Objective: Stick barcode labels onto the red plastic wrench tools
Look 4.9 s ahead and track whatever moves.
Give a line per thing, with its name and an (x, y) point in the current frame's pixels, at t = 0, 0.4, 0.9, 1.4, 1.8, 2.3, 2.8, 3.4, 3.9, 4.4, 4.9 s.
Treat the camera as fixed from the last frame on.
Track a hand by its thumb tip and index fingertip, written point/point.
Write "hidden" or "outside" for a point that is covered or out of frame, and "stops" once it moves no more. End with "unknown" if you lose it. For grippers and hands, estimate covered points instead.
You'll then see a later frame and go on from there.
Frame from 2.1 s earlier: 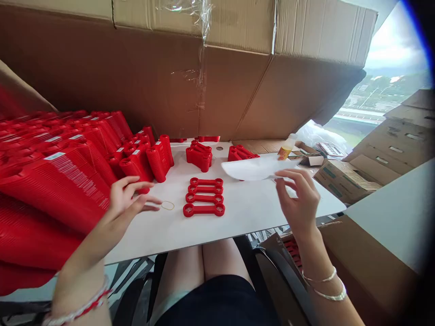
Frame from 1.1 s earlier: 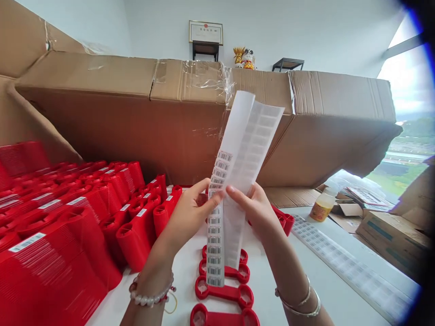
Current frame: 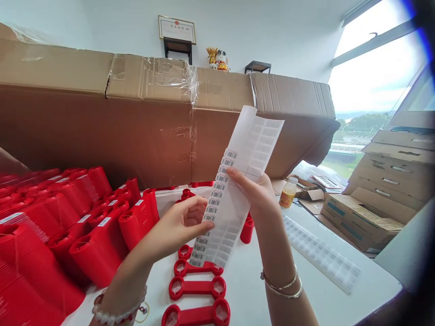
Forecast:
barcode label sheet: (232, 190) (235, 203) (270, 185) (277, 184) (277, 187) (299, 175) (282, 176) (280, 178) (278, 178) (264, 182) (236, 195)
stack of red plastic wrenches: (198, 252) (198, 252) hidden hidden hidden (202, 251) (203, 249) (203, 244) (203, 243) (206, 241) (214, 236)
left hand: (218, 222)/(215, 213) (219, 216)/(212, 201) (233, 240)/(228, 223) (225, 235)/(224, 218) (219, 252)/(224, 213) (212, 252)/(208, 250) (212, 254)/(208, 251) (213, 248)/(211, 242) (213, 246)/(211, 240) unknown
right hand: (226, 168)/(227, 164) (238, 165)/(239, 162) (271, 156)/(272, 153) (280, 155)/(284, 152) (283, 158)/(289, 154) (289, 160)/(297, 155) (269, 160)/(273, 159) (269, 160)/(275, 157) (268, 160)/(273, 158) (254, 164)/(258, 163) (222, 180)/(225, 182)

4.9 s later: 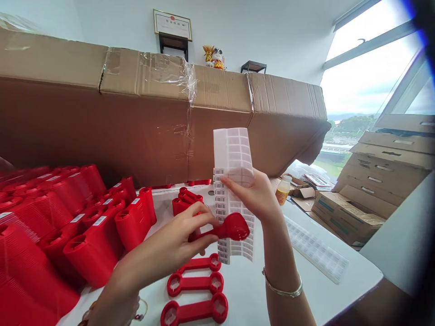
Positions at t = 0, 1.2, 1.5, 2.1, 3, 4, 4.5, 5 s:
barcode label sheet: (234, 192) (206, 210) (205, 208) (199, 201) (222, 173) (219, 169) (219, 169) (215, 168)
stack of red plastic wrenches: (214, 232) (189, 219) (186, 220) (184, 216) (197, 188) stops
barcode sticker: hidden (176, 176) (175, 177) (172, 179) (192, 192) (193, 194) (193, 195) (190, 193)
left hand: (219, 236)/(218, 237) (204, 213)/(197, 200) (181, 190)/(174, 183) (172, 178)/(166, 184) (190, 193)/(189, 202) (185, 195)/(187, 204) (184, 198)/(188, 205) (185, 192)/(177, 208)
right hand: (221, 178)/(224, 179) (200, 198)/(200, 198) (198, 199)/(198, 198) (194, 200)/(194, 196) (215, 174)/(216, 181) (213, 176)/(215, 181) (214, 177)/(216, 183) (206, 181)/(210, 181)

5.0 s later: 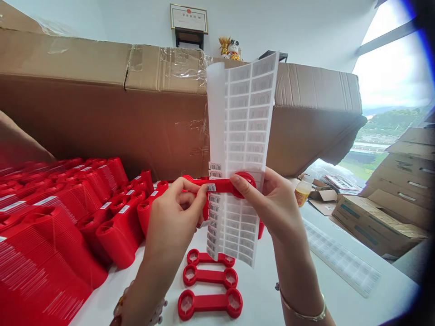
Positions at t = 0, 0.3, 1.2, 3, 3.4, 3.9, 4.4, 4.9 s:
barcode label sheet: (238, 163) (247, 160) (234, 173) (230, 173) (228, 174) (218, 169) (215, 165) (215, 165)
stack of red plastic wrenches: (217, 186) (220, 181) (204, 188) (212, 188) (216, 186) (214, 197) stops
barcode sticker: (210, 187) (216, 182) (205, 188) hidden (240, 217) (237, 227) hidden hidden
barcode sticker: hidden hidden hidden hidden (155, 159) (207, 207) (206, 201) (206, 198)
left hand: (206, 186)/(197, 201) (179, 177)/(160, 187) (202, 183)/(157, 164) unknown
right hand: (228, 176)/(231, 177) (237, 169)/(239, 173) (231, 171)/(229, 178) (240, 184)/(230, 184) (248, 183)/(246, 194) (245, 191)/(243, 204) (246, 193)/(246, 207) (245, 194)/(234, 201)

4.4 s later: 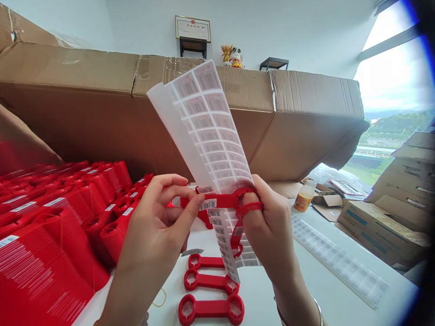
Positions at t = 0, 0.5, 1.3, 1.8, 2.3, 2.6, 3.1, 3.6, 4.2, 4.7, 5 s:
barcode label sheet: (217, 168) (218, 169) (225, 168) (226, 167) (229, 170) (227, 182) (230, 188) (229, 182) (232, 172) (227, 182) (227, 183)
stack of red plastic wrenches: (219, 201) (219, 201) (216, 196) (214, 196) (213, 192) (213, 190) (216, 193) (214, 188) (220, 186) (222, 191) (221, 192)
barcode sticker: (209, 204) (209, 201) (214, 195) (209, 195) (213, 192) (218, 189) (224, 193) (217, 193) (224, 191) (238, 214) (235, 215)
left hand: (208, 190)/(188, 185) (206, 191)/(187, 184) (208, 185)/(179, 174) (215, 191)/(174, 171) (193, 183)/(193, 186) (175, 176)/(193, 188) (194, 189)/(202, 188) (211, 189)/(184, 179) (202, 180)/(204, 180) (188, 179)/(191, 181) (166, 177)/(140, 169)
right hand: (248, 196)/(247, 210) (246, 197)/(236, 204) (248, 195)/(234, 194) (244, 195)/(231, 195) (245, 185)/(242, 194) (239, 179)/(239, 192) (241, 180)/(236, 190) (246, 180)/(242, 193) (248, 175)/(245, 187) (241, 181)/(239, 192) (242, 181)/(245, 194)

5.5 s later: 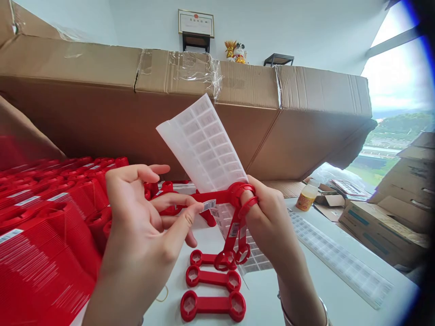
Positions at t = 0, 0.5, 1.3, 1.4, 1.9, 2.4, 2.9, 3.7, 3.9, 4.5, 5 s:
barcode label sheet: (217, 179) (217, 177) (217, 177) (218, 177) (219, 176) (219, 176) (222, 184) (226, 187) (233, 184) (236, 174) (235, 171)
stack of red plastic wrenches: (224, 201) (228, 203) (229, 203) (229, 203) (229, 203) (229, 203) (226, 198) (225, 195) (226, 190) stops
barcode sticker: (235, 230) (236, 232) (236, 234) (236, 234) (236, 233) (236, 233) (231, 227) (235, 217) (239, 211) (239, 218) (238, 216)
barcode sticker: (209, 205) (209, 204) (209, 203) (209, 203) (211, 204) (210, 203) (212, 195) (212, 193) (219, 187) stops
left hand: (207, 202)/(157, 183) (206, 199)/(167, 191) (206, 201)/(172, 192) (206, 200)/(172, 192) (209, 200)/(178, 194) (210, 198)/(184, 195) (206, 188)/(189, 187) (182, 176)/(188, 179) (172, 174)/(178, 176) (211, 182)/(200, 189) (216, 186)/(201, 182)
right hand: (242, 191)/(246, 207) (243, 192)/(247, 208) (244, 193)/(248, 208) (245, 192)/(249, 207) (245, 191)/(249, 207) (245, 192)/(252, 208) (243, 191)/(250, 207) (240, 180)/(240, 193) (247, 175)/(244, 189) (254, 179)/(248, 193) (252, 181)/(246, 192)

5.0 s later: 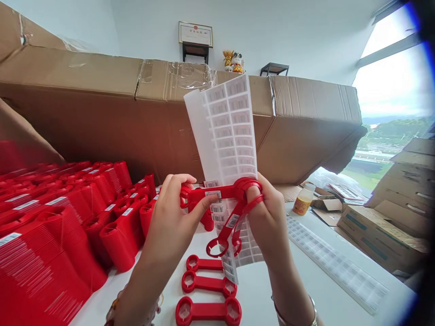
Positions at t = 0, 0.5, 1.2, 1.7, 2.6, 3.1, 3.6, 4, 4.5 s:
barcode label sheet: (230, 176) (243, 175) (221, 205) (240, 190) (224, 210) (222, 210) stops
stack of red plastic wrenches: (223, 196) (227, 194) (221, 201) (239, 190) (223, 202) stops
barcode sticker: (213, 194) (230, 193) (239, 238) (249, 221) (237, 231) (236, 235) (234, 236) stops
barcode sticker: hidden hidden hidden hidden (213, 224) (209, 232) (207, 233) (205, 233) (203, 234)
left hand: (212, 190)/(197, 186) (192, 183)/(190, 186) (174, 171)/(166, 171) (207, 190)/(199, 193) (201, 191)/(200, 208) (205, 189)/(202, 205) (205, 187)/(204, 201) (203, 186)/(202, 201) (201, 185)/(202, 200)
right hand: (246, 186)/(241, 196) (253, 181)/(245, 185) (236, 192)/(237, 205) (259, 182)/(256, 194) (243, 191)/(245, 204) (243, 194)/(244, 207) (242, 196)/(242, 207) stops

